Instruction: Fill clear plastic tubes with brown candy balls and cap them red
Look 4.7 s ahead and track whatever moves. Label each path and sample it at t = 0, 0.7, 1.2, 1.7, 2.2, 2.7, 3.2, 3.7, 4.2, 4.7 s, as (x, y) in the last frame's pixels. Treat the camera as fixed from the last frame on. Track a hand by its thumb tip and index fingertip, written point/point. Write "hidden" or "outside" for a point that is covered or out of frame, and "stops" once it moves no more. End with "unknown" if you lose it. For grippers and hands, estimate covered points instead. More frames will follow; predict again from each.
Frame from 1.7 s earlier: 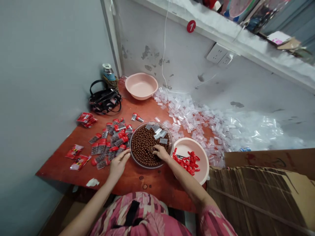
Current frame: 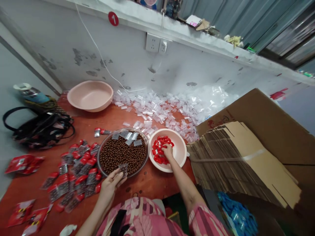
clear plastic tube: (123, 170) (108, 177) (107, 177) (97, 185) (101, 183) (104, 179) (109, 175) (120, 173) (114, 179) (114, 185)
handful of red caps: (163, 147) (121, 149) stops
red plastic cap: hidden hidden hidden hidden hidden (131, 159) (132, 157) (126, 161) (117, 176) (119, 179)
left hand: (123, 174)/(122, 168) (102, 181)/(108, 173) (95, 181)/(107, 174) (96, 190)/(96, 180) (102, 186)/(102, 177) (102, 183)/(103, 175) (105, 178)/(108, 171) (114, 177)/(117, 169) (114, 183)/(115, 176) (115, 188)/(119, 180)
right hand: (164, 148)/(163, 147) (127, 148)/(123, 143) (131, 158)/(129, 158) (131, 169)/(130, 167) (112, 173)/(110, 171) (135, 156)/(134, 155) (130, 160)/(131, 156) (128, 166)/(128, 160) (121, 181)/(119, 178) (122, 186)/(125, 185)

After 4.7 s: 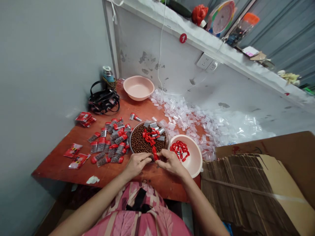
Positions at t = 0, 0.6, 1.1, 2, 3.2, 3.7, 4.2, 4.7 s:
clear plastic tube: (151, 157) (149, 152) (149, 150) hidden hidden hidden hidden hidden
red plastic cap: (155, 155) (152, 148) (150, 143) hidden hidden hidden hidden hidden
clear plastic tube: hidden hidden (160, 137) (161, 132) (147, 155) (148, 149) (150, 146) (146, 149)
left hand: (150, 160)/(154, 155) (149, 153)/(153, 150) (149, 147)/(149, 145) unknown
right hand: (158, 160)/(159, 161) (155, 152)/(146, 143) (146, 154)/(153, 139) (162, 138)/(160, 135) (151, 155)/(149, 153) (148, 151)/(146, 149) (149, 150)/(149, 146) (148, 150)/(146, 147)

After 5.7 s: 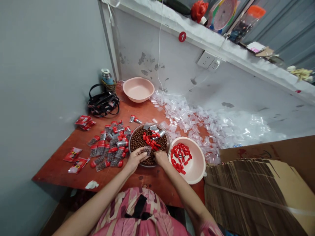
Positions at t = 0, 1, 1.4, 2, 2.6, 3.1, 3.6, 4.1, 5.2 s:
clear plastic tube: (147, 151) (144, 155) (143, 152) (152, 153) (151, 154) (153, 154) (152, 159) (149, 156) (135, 145)
red plastic cap: hidden (158, 146) (156, 145) (161, 146) (157, 152) (158, 152) (156, 158) (156, 151) (141, 143)
left hand: (147, 153)/(147, 148) (145, 157)/(145, 152) (143, 155)/(144, 149) (152, 153)/(154, 149) (150, 152)/(153, 148) (153, 157)/(156, 151) (153, 159)/(157, 156) (150, 152)/(153, 147) (136, 146)/(137, 142)
right hand: (156, 156)/(155, 156) (160, 146)/(159, 145) (155, 147)/(156, 145) (161, 148)/(159, 143) (157, 157)/(158, 151) (163, 156)/(159, 148) (160, 162)/(156, 156) (163, 156)/(160, 148) (156, 142)/(156, 138)

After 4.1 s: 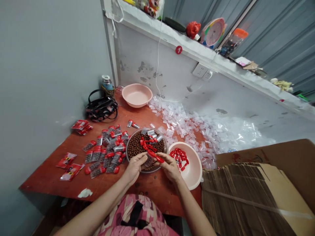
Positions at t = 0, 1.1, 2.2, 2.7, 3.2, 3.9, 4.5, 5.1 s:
clear plastic tube: (147, 161) (133, 149) hidden hidden hidden hidden hidden hidden
red plastic cap: (154, 155) (139, 148) hidden hidden hidden hidden hidden hidden
clear plastic tube: hidden (155, 143) (149, 157) (144, 156) (147, 157) (145, 165) (145, 158) (140, 153)
left hand: (148, 156)/(151, 151) (134, 151)/(135, 146) (131, 160)/(132, 157) (139, 160)/(140, 152) (145, 157)/(147, 153) (145, 165)/(148, 162) (142, 158)/(145, 156) (139, 153)/(140, 150)
right hand: (161, 161)/(158, 152) (154, 147)/(154, 142) (150, 158)/(148, 158) (147, 159)/(147, 154) (151, 159)/(149, 153) (147, 168)/(148, 165) (147, 161)/(150, 159) (153, 147)/(152, 144)

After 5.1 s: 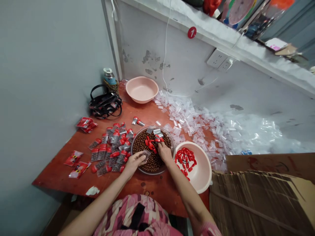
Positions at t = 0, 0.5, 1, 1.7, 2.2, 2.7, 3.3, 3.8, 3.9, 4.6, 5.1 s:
clear plastic tube: (146, 155) (152, 159) (153, 168) (154, 161) (153, 164) (118, 142) hidden hidden hidden hidden hidden
red plastic cap: (160, 142) (156, 156) (155, 165) (160, 158) (155, 160) (123, 137) hidden hidden hidden hidden hidden
clear plastic tube: hidden hidden hidden (150, 131) (150, 131) (149, 130) (147, 151) (148, 157) (149, 155) (151, 155) (152, 156)
left hand: (145, 156)/(146, 152) (151, 161)/(153, 156) (152, 166)/(155, 163) (153, 160)/(155, 156) (151, 162)/(154, 158) (120, 145)/(119, 140) (140, 159)/(141, 151) (137, 166)/(139, 160) (137, 166)/(138, 160) (150, 157)/(151, 151) (151, 157)/(152, 151)
right hand: (159, 147)/(158, 144) (157, 160)/(155, 154) (157, 169)/(154, 164) (166, 158)/(164, 157) (156, 159)/(153, 159) (150, 131)/(152, 126) (150, 151)/(146, 145) (148, 157)/(147, 155) (148, 155)/(147, 152) (160, 152)/(159, 148) (160, 152)/(156, 146)

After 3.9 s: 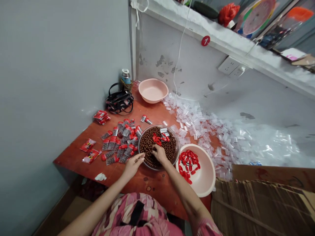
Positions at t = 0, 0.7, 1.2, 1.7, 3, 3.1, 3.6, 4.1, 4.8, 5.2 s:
clear plastic tube: (154, 151) (158, 149) (158, 150) (154, 148) (159, 153) (158, 154) (160, 154) (161, 152) (162, 154) (162, 156)
red plastic cap: hidden hidden hidden (167, 147) (163, 150) (163, 152) (170, 149) (166, 148) (165, 152) (165, 156)
left hand: (143, 158)/(145, 153) (156, 151)/(157, 146) (157, 151)/(158, 147) (152, 150)/(153, 146) (158, 152)/(160, 148) (158, 153)/(160, 149) (159, 156)/(162, 151) (160, 152)/(163, 148) (161, 155)/(165, 152) (161, 157)/(165, 153)
right hand: (153, 151)/(152, 148) (166, 148)/(165, 144) (166, 147)/(163, 141) (168, 148)/(166, 145) (163, 153)/(161, 146) (162, 157)/(160, 147) (170, 155)/(171, 146) (169, 153)/(169, 147) (167, 159)/(167, 157) (165, 162)/(160, 147)

